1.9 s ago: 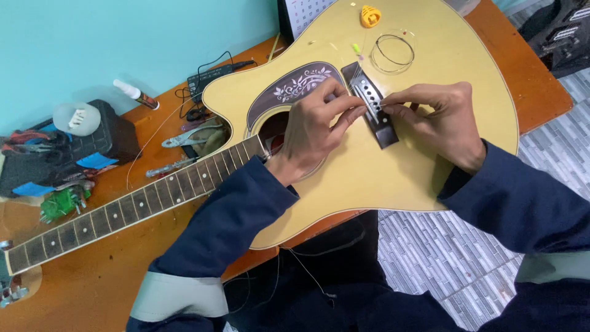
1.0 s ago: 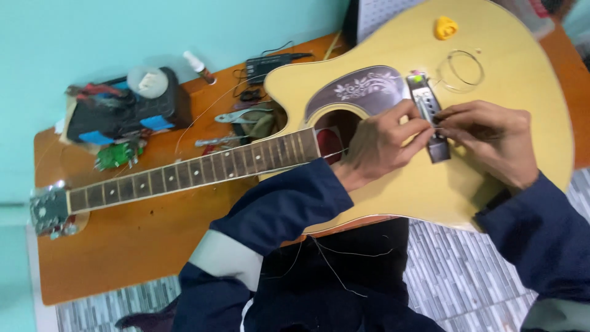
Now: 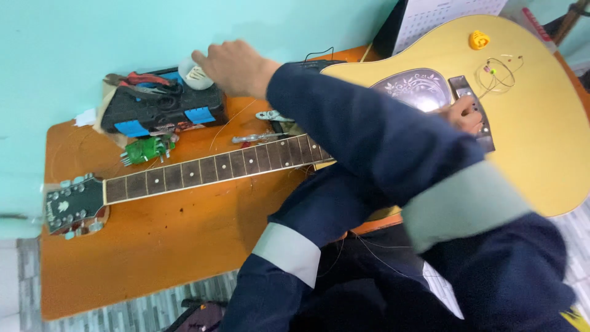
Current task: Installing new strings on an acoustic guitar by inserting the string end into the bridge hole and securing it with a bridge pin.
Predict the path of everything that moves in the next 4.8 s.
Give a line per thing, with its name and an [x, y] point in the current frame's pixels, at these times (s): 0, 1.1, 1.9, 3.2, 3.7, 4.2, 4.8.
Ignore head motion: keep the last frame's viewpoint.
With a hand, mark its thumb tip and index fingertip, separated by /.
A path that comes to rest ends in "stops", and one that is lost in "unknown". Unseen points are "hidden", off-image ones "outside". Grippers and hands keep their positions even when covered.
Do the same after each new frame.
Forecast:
clear plastic cup of bridge pins: [195, 74] [527, 99] [489, 111] [514, 106] [539, 97] [544, 88] [544, 88]
white bridge pin: hidden hidden hidden hidden [505, 95] [485, 104] [472, 112]
guitar string with green tag: [492, 72] [458, 58] [444, 70] [453, 63] [451, 59] [455, 60] [457, 58]
guitar string with pink tag: [487, 69] hidden [448, 66] hidden hidden hidden hidden
left hand: [460, 122]/[453, 123] [463, 110]/[457, 110] [463, 116]/[461, 110] [464, 112]/[453, 114] stops
right hand: [221, 75]/[196, 57] [539, 118]/[536, 113] [496, 118]/[483, 110] [521, 109]/[524, 100] [498, 97]/[503, 91] [482, 103]/[487, 102] [470, 107]/[475, 105]

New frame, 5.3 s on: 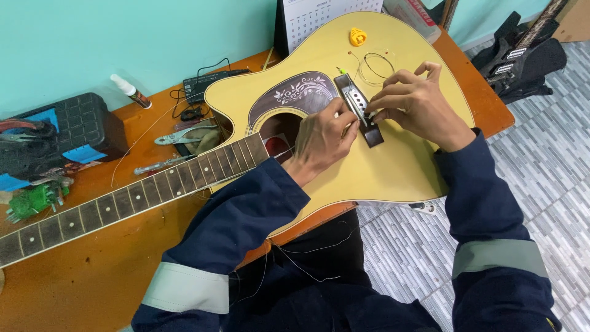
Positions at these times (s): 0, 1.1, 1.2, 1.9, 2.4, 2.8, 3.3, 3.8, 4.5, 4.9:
white bridge pin: [369, 117] hidden hidden hidden hidden hidden hidden hidden [368, 140] hidden
plain guitar string: [283, 153] [281, 152] [281, 154] [261, 164] [287, 157] [296, 139] [299, 136] [298, 138] [293, 134] [283, 145]
guitar string with green tag: [340, 71] [343, 73] [342, 72] [312, 76] [238, 112] [234, 88] [239, 80] [238, 79] [244, 78] [232, 99]
guitar string with pink tag: hidden hidden hidden hidden [267, 105] [262, 93] [267, 86] [267, 85] [273, 88] [266, 116]
left hand: [359, 122]/[350, 125] [359, 124]/[353, 121] [359, 125]/[351, 123] [337, 137]/[327, 139] [254, 170]/[260, 166] [282, 145]/[286, 140] [280, 146]/[286, 137] [278, 145]/[283, 136] [272, 144]/[281, 139] [228, 149]/[249, 133]
right hand: [374, 113]/[371, 113] [369, 105]/[371, 110] [365, 103]/[369, 113] [368, 95]/[373, 104] [349, 130]/[347, 124] [340, 123]/[344, 122] [365, 100]/[371, 105] [348, 110]/[353, 114] [285, 212]/[281, 200] [331, 181]/[323, 138]

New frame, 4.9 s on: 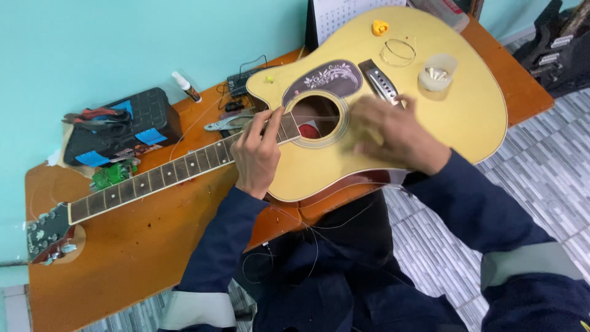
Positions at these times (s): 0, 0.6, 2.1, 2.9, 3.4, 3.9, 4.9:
plain guitar string: [312, 118] [317, 118] hidden hidden [375, 97] stops
guitar string with green tag: [269, 79] [317, 82] [345, 65] [371, 75] [369, 71] [367, 72] [368, 80]
guitar string with pink tag: [297, 93] hidden hidden hidden [350, 92] stops
left hand: [265, 122]/[282, 108] [281, 143]/[300, 136] [351, 82]/[358, 79] [359, 89]/[367, 91] [363, 96]/[362, 88] stops
right hand: [354, 151]/[347, 112] [324, 120]/[332, 117] [363, 119]/[362, 114] [362, 84]/[367, 58] [361, 78]/[364, 66] [362, 77]/[364, 67] [361, 83]/[367, 69]

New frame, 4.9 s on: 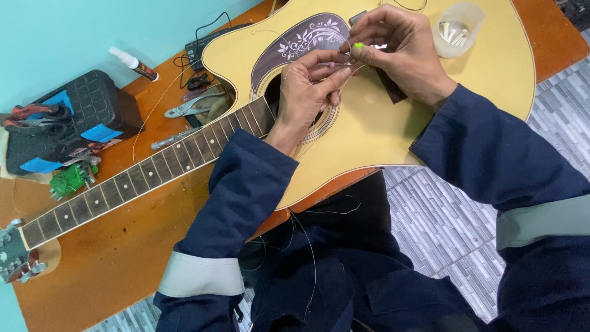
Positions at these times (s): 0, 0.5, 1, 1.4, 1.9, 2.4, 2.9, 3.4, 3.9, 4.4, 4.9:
guitar string with green tag: [357, 46] [361, 34] [366, 36] [365, 44] [357, 38] [355, 37] [378, 45] [354, 42] [347, 61] stops
guitar string with pink tag: [332, 65] [329, 63] [326, 64] [325, 65] [323, 62] [330, 65] [321, 65] [312, 66] [308, 66] stops
left hand: [352, 71]/[346, 59] [349, 67]/[348, 55] [338, 79]/[341, 71] [348, 69]/[342, 70] [339, 64]/[338, 68] [348, 69]/[345, 68] [324, 51]/[320, 57] [344, 63]/[340, 64] stops
right hand: [348, 51]/[355, 31] [351, 49]/[358, 25] [356, 51]/[360, 33] [349, 65]/[353, 37] [346, 65]/[350, 37] [348, 62]/[356, 59] [354, 63]/[357, 59] [347, 55]/[350, 37] [347, 58]/[340, 39] [346, 58]/[339, 41] [343, 59]/[340, 44]

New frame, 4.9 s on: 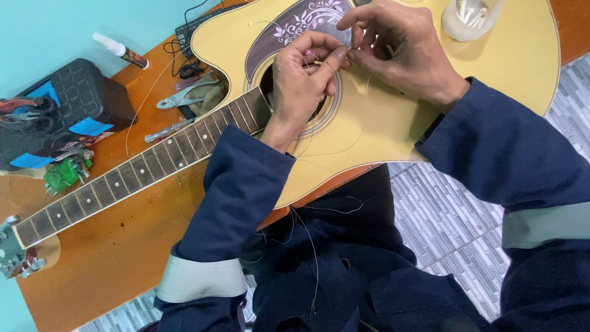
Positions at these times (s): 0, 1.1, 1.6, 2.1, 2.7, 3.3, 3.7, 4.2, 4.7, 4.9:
guitar string with green tag: [349, 49] [349, 50] [350, 51] [350, 51] [350, 51] [354, 22] [355, 22] [357, 17] stops
right hand: [346, 45]/[343, 28] [345, 47]/[343, 31] [343, 47]/[342, 32] [343, 48]/[342, 33] [345, 45]/[343, 34] outside/[383, 9] outside/[385, 10] outside outside outside

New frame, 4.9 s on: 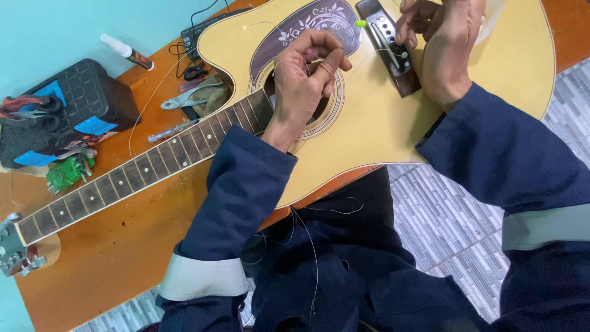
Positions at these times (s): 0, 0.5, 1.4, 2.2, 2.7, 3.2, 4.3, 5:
guitar string with green tag: [360, 24] [360, 26] [361, 26] [391, 33] [395, 28] [397, 27] [365, 35] [362, 36]
left hand: [342, 50]/[338, 52] [341, 50]/[337, 53] [342, 50]/[338, 52] [358, 71]/[347, 13] [364, 79]/[349, 18] [365, 80]/[354, 20] [352, 84]/[360, 78] [341, 56]/[360, 71]
right hand: outside/[416, 5] outside outside/[384, 15] [363, 30]/[368, 43] [370, 24]/[366, 37] [370, 24]/[368, 39] [366, 30]/[364, 25] [363, 39]/[364, 27]

